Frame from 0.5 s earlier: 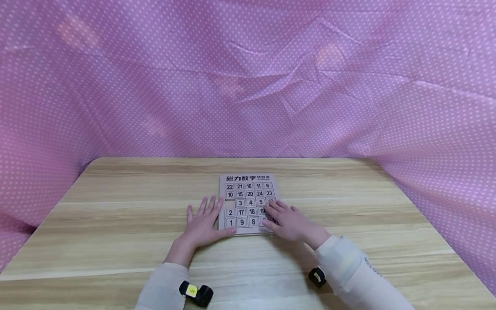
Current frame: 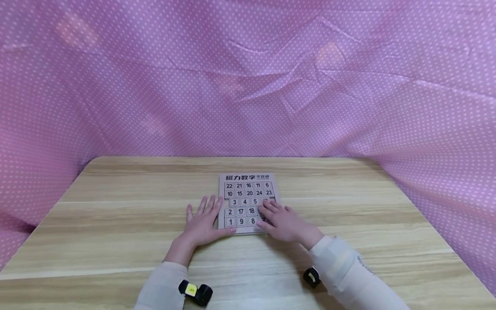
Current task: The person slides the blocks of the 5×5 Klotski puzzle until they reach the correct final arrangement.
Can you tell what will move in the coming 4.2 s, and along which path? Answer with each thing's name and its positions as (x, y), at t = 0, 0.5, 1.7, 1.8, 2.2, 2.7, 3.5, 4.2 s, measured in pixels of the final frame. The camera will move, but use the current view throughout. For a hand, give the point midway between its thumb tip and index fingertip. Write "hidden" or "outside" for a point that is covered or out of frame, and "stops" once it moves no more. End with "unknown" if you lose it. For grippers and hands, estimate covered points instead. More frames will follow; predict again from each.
number 1 tile: (230, 222) (230, 222) (230, 222) (230, 222) (230, 222) (230, 222) (230, 221) (241, 221)

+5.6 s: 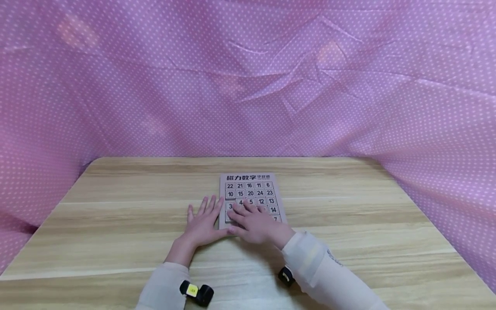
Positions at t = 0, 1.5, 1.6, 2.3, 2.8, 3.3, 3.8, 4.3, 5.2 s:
number 4 tile: (241, 202) (241, 202) (241, 202) (235, 204) (231, 204) stops
number 5 tile: (251, 201) (251, 201) (251, 201) (244, 202) stops
number 12 tile: (261, 201) (261, 201) (261, 201) (254, 201) stops
number 13 tile: (271, 201) hidden hidden hidden (261, 201) stops
number 14 tile: (274, 210) (274, 210) (274, 210) (274, 210) (274, 210) (274, 210) (272, 204) stops
right hand: (224, 219) (260, 211) (259, 212) unknown

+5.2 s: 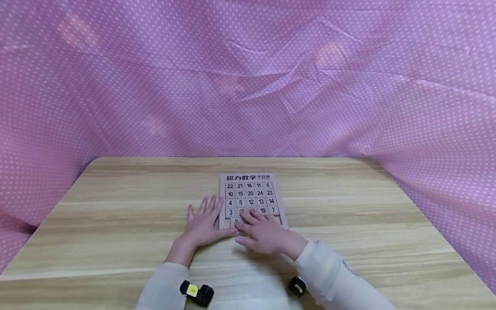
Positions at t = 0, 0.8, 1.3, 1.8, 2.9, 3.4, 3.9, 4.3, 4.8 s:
number 5 tile: (241, 202) (241, 202) (241, 202) (241, 202) (241, 202) (241, 202) (233, 204) (229, 202) (229, 202)
number 12 tile: (251, 202) (251, 202) (251, 202) (251, 202) (251, 202) (251, 202) (243, 204) (239, 202) (239, 202)
number 13 tile: (261, 201) (261, 201) (261, 201) (261, 201) (261, 201) (261, 201) (253, 203) stops
number 14 tile: (271, 201) (271, 201) (271, 201) (271, 201) (271, 201) (271, 201) (263, 202) (262, 202) (259, 201)

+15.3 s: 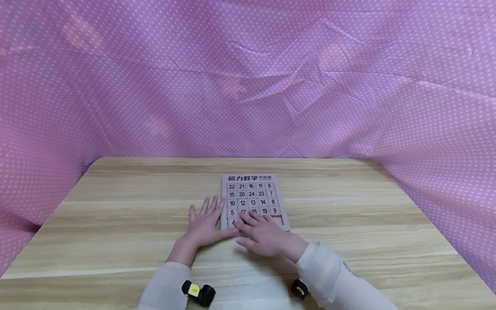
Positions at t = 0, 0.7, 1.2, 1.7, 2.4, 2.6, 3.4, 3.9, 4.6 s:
number 4 tile: (233, 223) hidden hidden hidden hidden hidden (245, 223) stops
number 5 tile: (233, 213) (233, 213) (233, 213) (233, 213) (233, 221) stops

